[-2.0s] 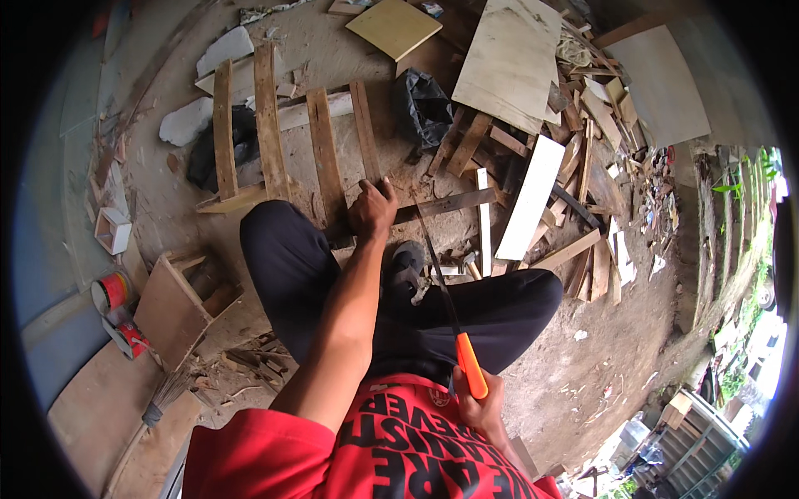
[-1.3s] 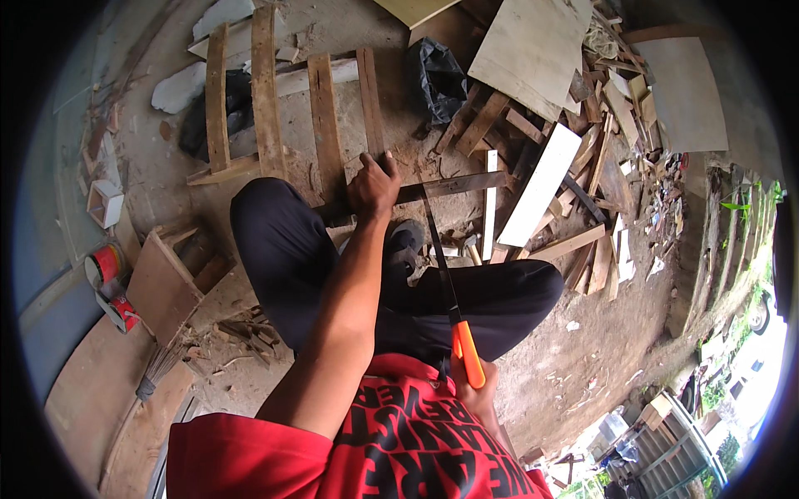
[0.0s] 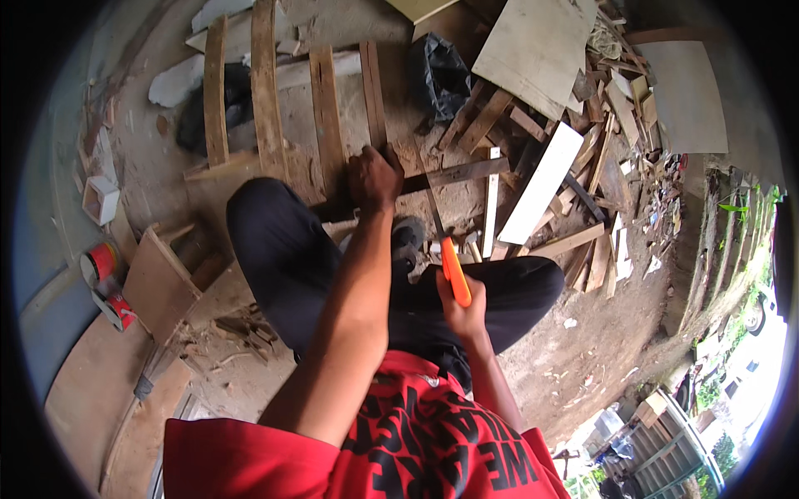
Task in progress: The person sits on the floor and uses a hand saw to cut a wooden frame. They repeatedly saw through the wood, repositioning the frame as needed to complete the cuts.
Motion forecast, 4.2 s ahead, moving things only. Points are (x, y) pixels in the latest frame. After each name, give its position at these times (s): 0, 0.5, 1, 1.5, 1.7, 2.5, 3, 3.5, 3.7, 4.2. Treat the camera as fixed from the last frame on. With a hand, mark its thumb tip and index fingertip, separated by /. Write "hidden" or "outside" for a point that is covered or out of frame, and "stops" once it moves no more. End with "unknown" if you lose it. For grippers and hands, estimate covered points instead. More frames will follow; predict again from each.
hand saw with orange handle: (442, 232) (442, 187) (459, 278) (446, 229) (465, 279) (457, 253) (448, 249) (435, 181) (450, 247) (435, 171)
right hand: (441, 277)/(446, 290) (438, 228)/(443, 247) (468, 335)/(470, 349) (448, 276)/(454, 291) (472, 335)/(475, 350) (464, 304)/(469, 321) (454, 299)/(458, 312) (432, 223)/(440, 240) (455, 296)/(461, 310) (434, 210)/(443, 231)

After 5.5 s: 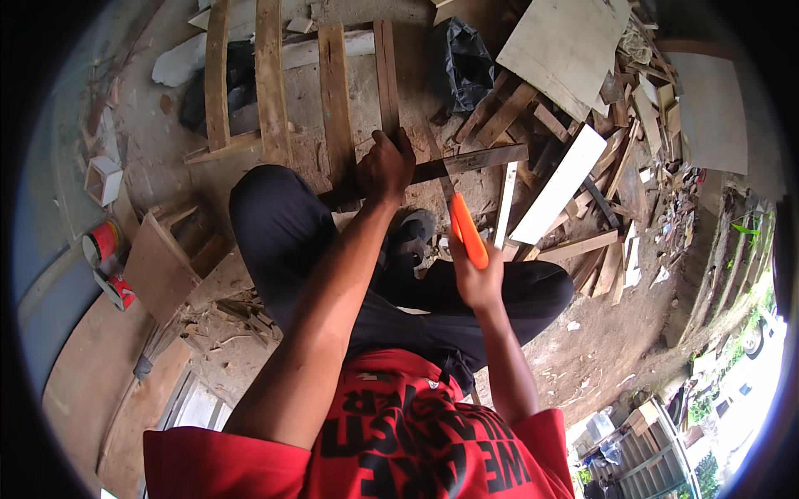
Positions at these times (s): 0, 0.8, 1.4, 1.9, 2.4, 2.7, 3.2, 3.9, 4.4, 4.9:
hand saw with orange handle: (451, 192) (438, 156) (457, 187) (501, 193) (518, 204) (520, 209) (517, 217) (512, 218) (506, 216) (461, 208)
left hand: (402, 132)/(383, 145) (402, 134)/(383, 149) (395, 123)/(376, 132) (414, 134)/(395, 115) (428, 163)/(425, 147) (417, 165)/(412, 143) (419, 152)/(410, 136) (419, 161)/(415, 146) (401, 168)/(403, 150) (397, 173)/(404, 155)
right hand: (452, 235)/(457, 254) (431, 187)/(438, 206) (452, 242)/(443, 253) (506, 224)/(485, 235) (532, 238)/(502, 240) (534, 241)/(505, 244) (534, 251)/(502, 255) (535, 250)/(503, 255) (523, 253)/(493, 259) (451, 249)/(444, 254)

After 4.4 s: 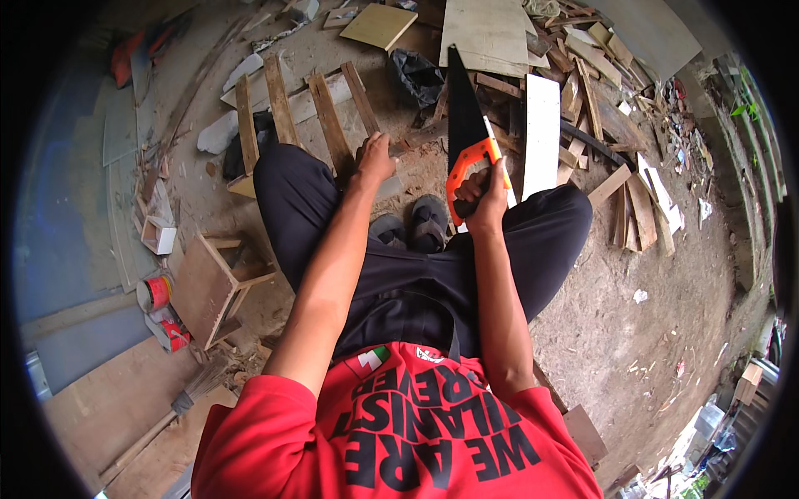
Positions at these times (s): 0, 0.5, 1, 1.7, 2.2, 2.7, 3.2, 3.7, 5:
hand saw with orange handle: (468, 135) (429, 141) (426, 146) (424, 156) (423, 177) (413, 155) (430, 197) (416, 169) (425, 192)
left hand: (395, 160)/(391, 145) (393, 165)/(393, 148) (392, 165)/(389, 148) (385, 127)/(369, 143) (387, 127)/(373, 145) (386, 137)/(373, 153) stops
right hand: (502, 162)/(482, 183) (435, 177)/(436, 192) (432, 182)/(436, 196) (427, 190)/(438, 210) (425, 212)/(434, 229) (419, 209)/(430, 202) (437, 271)/(451, 257) (427, 218)/(441, 213) (430, 246)/(437, 243)

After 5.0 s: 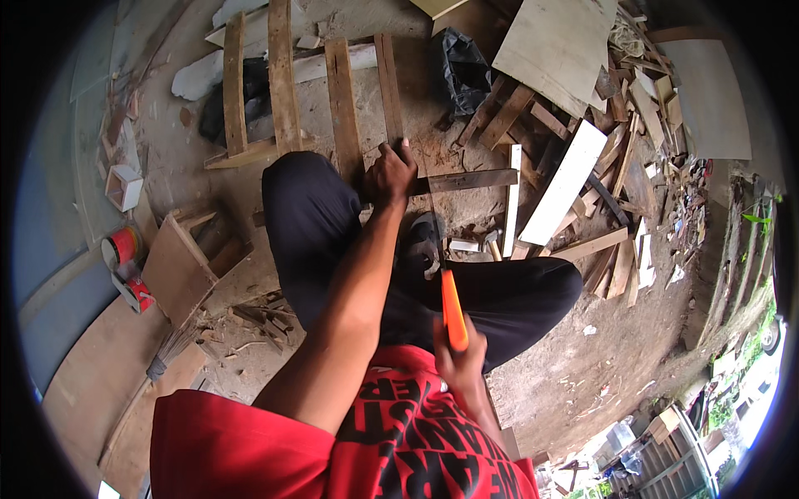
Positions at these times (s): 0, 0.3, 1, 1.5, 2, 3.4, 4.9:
hand saw with orange handle: (444, 262) (444, 234) (453, 266) (445, 253) (432, 167) (437, 178) (425, 170)
right hand: (436, 325)/(443, 325) (442, 287)/(446, 287) (448, 320)/(451, 329) (442, 308)/(447, 314) (424, 213)/(430, 215) (438, 231)/(443, 240) (425, 218)/(432, 231)

